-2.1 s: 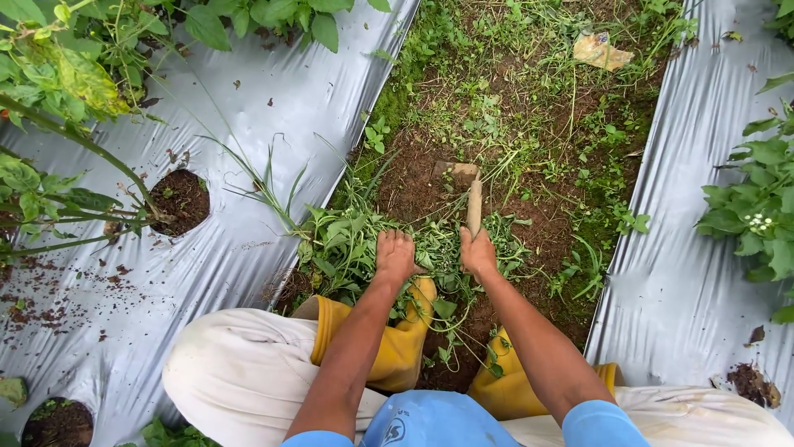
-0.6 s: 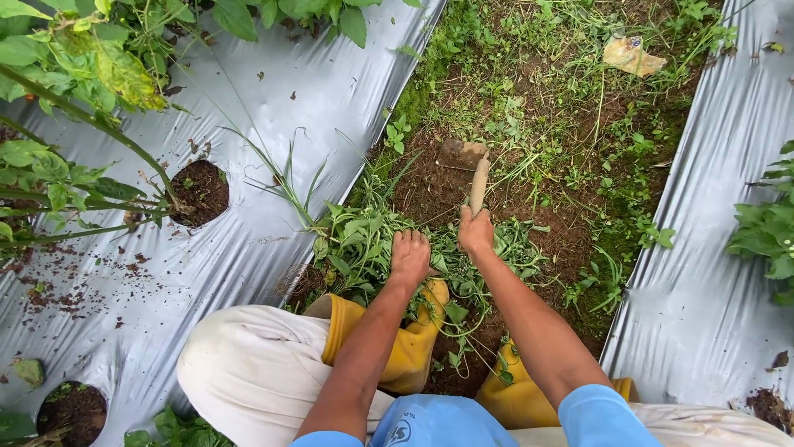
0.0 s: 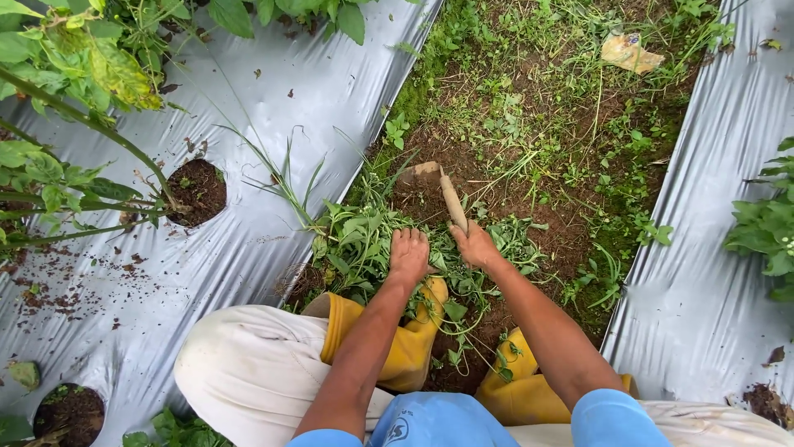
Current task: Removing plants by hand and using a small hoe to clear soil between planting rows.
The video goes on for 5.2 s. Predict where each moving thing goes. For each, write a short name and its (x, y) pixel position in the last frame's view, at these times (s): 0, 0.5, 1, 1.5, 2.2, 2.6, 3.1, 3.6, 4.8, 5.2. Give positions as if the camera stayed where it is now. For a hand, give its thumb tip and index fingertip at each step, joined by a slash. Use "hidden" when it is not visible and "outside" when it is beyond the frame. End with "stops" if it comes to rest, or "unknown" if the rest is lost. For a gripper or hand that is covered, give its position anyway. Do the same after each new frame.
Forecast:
small hoe with wooden handle: (448, 191) (452, 229) (533, 231) (636, 220) (594, 214) (579, 223) (529, 261) (566, 276) stops
pile of pulled green weeds: (401, 248) (396, 243) (388, 242) (407, 232) (407, 236) (407, 236) (406, 233) (400, 233) stops
left hand: (435, 275)/(421, 238) (433, 255)/(410, 239) (424, 235)/(398, 247) (457, 236)/(453, 206) (485, 290)/(488, 287) (478, 276)/(484, 268) (469, 258)/(475, 233) (457, 272)/(472, 262) (458, 277)/(467, 270) (459, 278)/(468, 273)
right hand: (452, 228)/(459, 238) (447, 280)/(457, 284) (502, 260)/(495, 268) (597, 236)/(592, 248) (571, 240)/(565, 250) (557, 251)/(551, 263) (504, 298)/(504, 311) (525, 300)/(525, 315) (542, 304)/(539, 315) (544, 302)/(538, 314)

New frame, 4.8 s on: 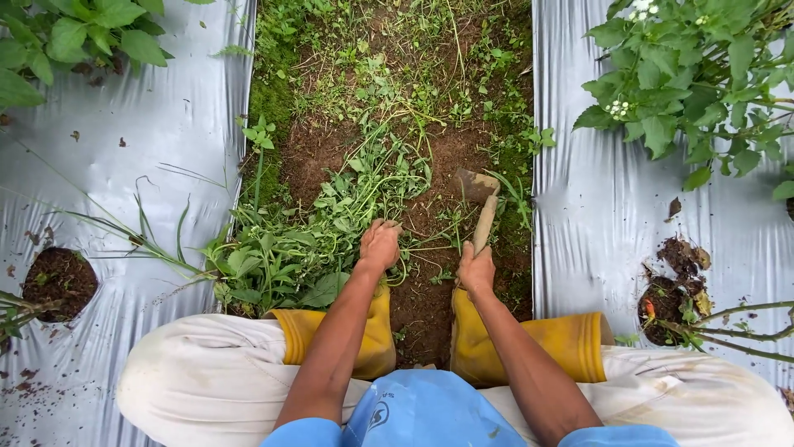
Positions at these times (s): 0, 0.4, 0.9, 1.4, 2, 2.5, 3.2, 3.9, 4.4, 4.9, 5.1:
small hoe with wooden handle: (488, 209) (484, 206) (493, 212) (479, 219) (421, 251) (460, 190) (425, 185) (482, 143) (450, 136) (448, 142) (459, 144)
left hand: (395, 248)/(402, 238) (396, 249)/(403, 241) (407, 254)/(410, 243) (406, 253)/(410, 240) (407, 244)/(409, 237) (378, 235)/(377, 216) (371, 230)/(369, 213) (373, 225)/(377, 210) stops
right hand: (471, 242)/(474, 254) (471, 240)/(472, 253) (475, 242)/(473, 254) (457, 252)/(465, 262) (408, 286)/(412, 300) (437, 223)/(441, 233) (417, 222)/(419, 231) (455, 172)/(463, 182) (440, 171)/(444, 184) stops

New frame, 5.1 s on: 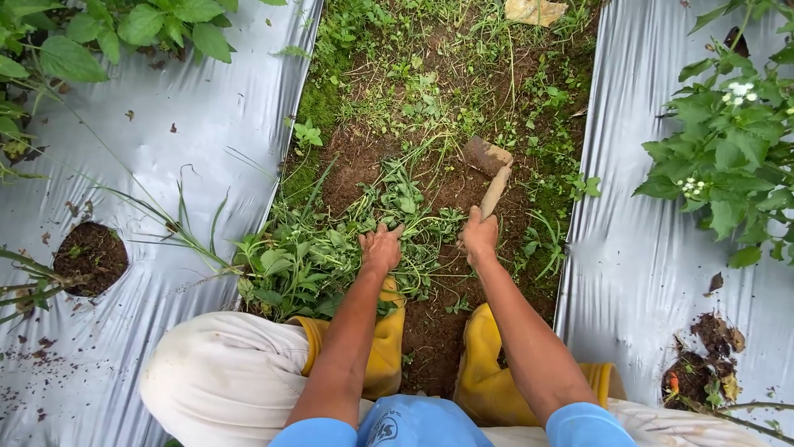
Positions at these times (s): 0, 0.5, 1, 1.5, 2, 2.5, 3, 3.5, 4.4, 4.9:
small hoe with wooden handle: (499, 181) (460, 206) (440, 223) (481, 198) (493, 197) (443, 209) (490, 163) (449, 157) (444, 161) (446, 164)
right hand: (477, 208)/(478, 219) (448, 244)/(451, 255) (436, 264)/(441, 276) (457, 231)/(460, 242) (470, 225)/(471, 239) (436, 248)/(439, 260) (454, 192)/(457, 205) (437, 194)/(445, 206) stops

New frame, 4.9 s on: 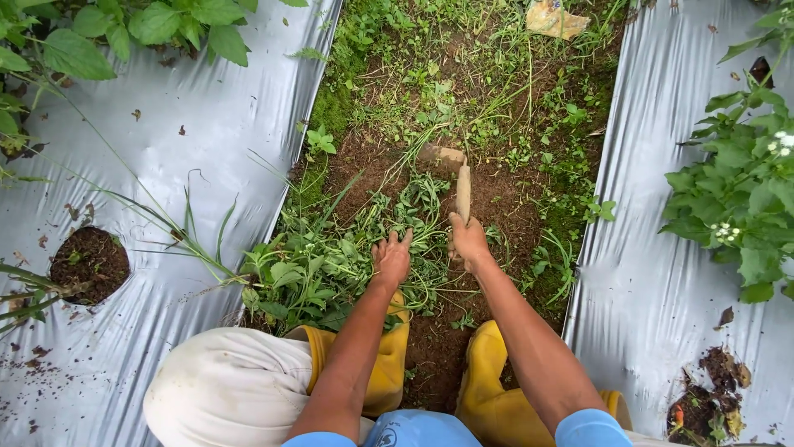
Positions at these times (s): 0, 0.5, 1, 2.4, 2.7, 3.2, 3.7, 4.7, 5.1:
small hoe with wooden handle: (463, 180) (481, 174) (477, 184) (487, 166) (446, 217) (430, 256) (472, 231) (616, 212) (644, 245)
pile of pulled green weeds: (355, 257) (356, 257) (357, 255) (359, 258) (359, 264) (348, 263) (336, 251) (408, 210) (408, 210)
left hand: (405, 258)/(410, 232) (406, 258)/(411, 232) (406, 258)/(412, 232) (418, 270)/(410, 246) (419, 271)/(411, 249) (407, 256)/(393, 244) (392, 241)/(368, 225) (540, 262)/(541, 250) (535, 272)/(539, 259)
right hand: (453, 214)/(454, 226) (462, 205)/(460, 217) (459, 218)/(457, 230) (457, 206)/(459, 219) (440, 257)/(448, 267) (419, 301)/(426, 306) (445, 288)/(454, 290) (557, 242)/(561, 254) (594, 263)/(599, 270)

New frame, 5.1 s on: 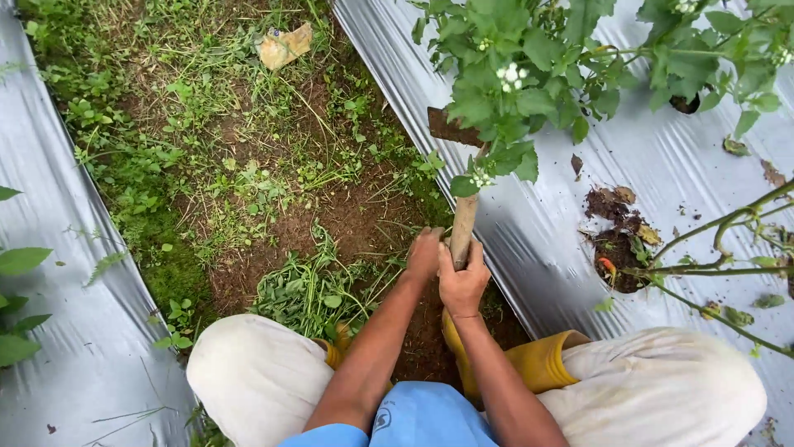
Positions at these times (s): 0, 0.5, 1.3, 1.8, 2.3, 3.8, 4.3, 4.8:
small hoe with wooden handle: (468, 196) (489, 249) (469, 253) (466, 252) (460, 246) (456, 258) (454, 263) (460, 268)
left hand: (451, 243)/(446, 229) (446, 240)/(440, 237) (437, 251)/(435, 249) (442, 251)/(433, 225) (434, 239)/(431, 235) (431, 255)/(429, 259) (424, 268)/(425, 267) (422, 267)/(425, 257)
right hand: (447, 242)/(456, 242) (480, 301)/(495, 297) (469, 305)/(483, 298) (464, 305)/(479, 297) (459, 295)/(473, 287) (465, 310)/(478, 298) (462, 317)/(474, 305) (463, 322)/(476, 313)

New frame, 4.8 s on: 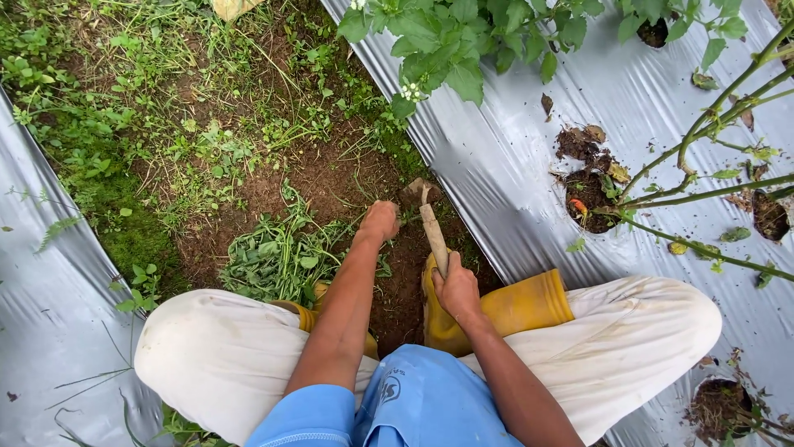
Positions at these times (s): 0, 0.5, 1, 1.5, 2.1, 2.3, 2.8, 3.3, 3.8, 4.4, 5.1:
small hoe with wooden handle: (429, 219) (427, 221) (416, 206) (415, 201) (402, 240) (432, 221) (437, 172) (421, 148) (404, 144) (391, 149) (393, 149)
left hand: (394, 224)/(398, 215) (391, 220)/(389, 209) (385, 219)/(382, 210) (384, 218)/(384, 212) (346, 198)/(342, 194) (326, 171)/(323, 169) (390, 136)/(379, 116) (385, 116)/(382, 112) (374, 131)/(372, 138) stops
right hand: (434, 272)/(447, 263) (433, 274)/(448, 263) (420, 253)/(437, 240) (418, 251)/(437, 234) (402, 293)/(414, 288) (421, 272)/(427, 272) (407, 221)/(420, 226) (389, 192)/(402, 197) (390, 193)/(406, 190) (386, 201)/(409, 188) (395, 200)/(415, 187)

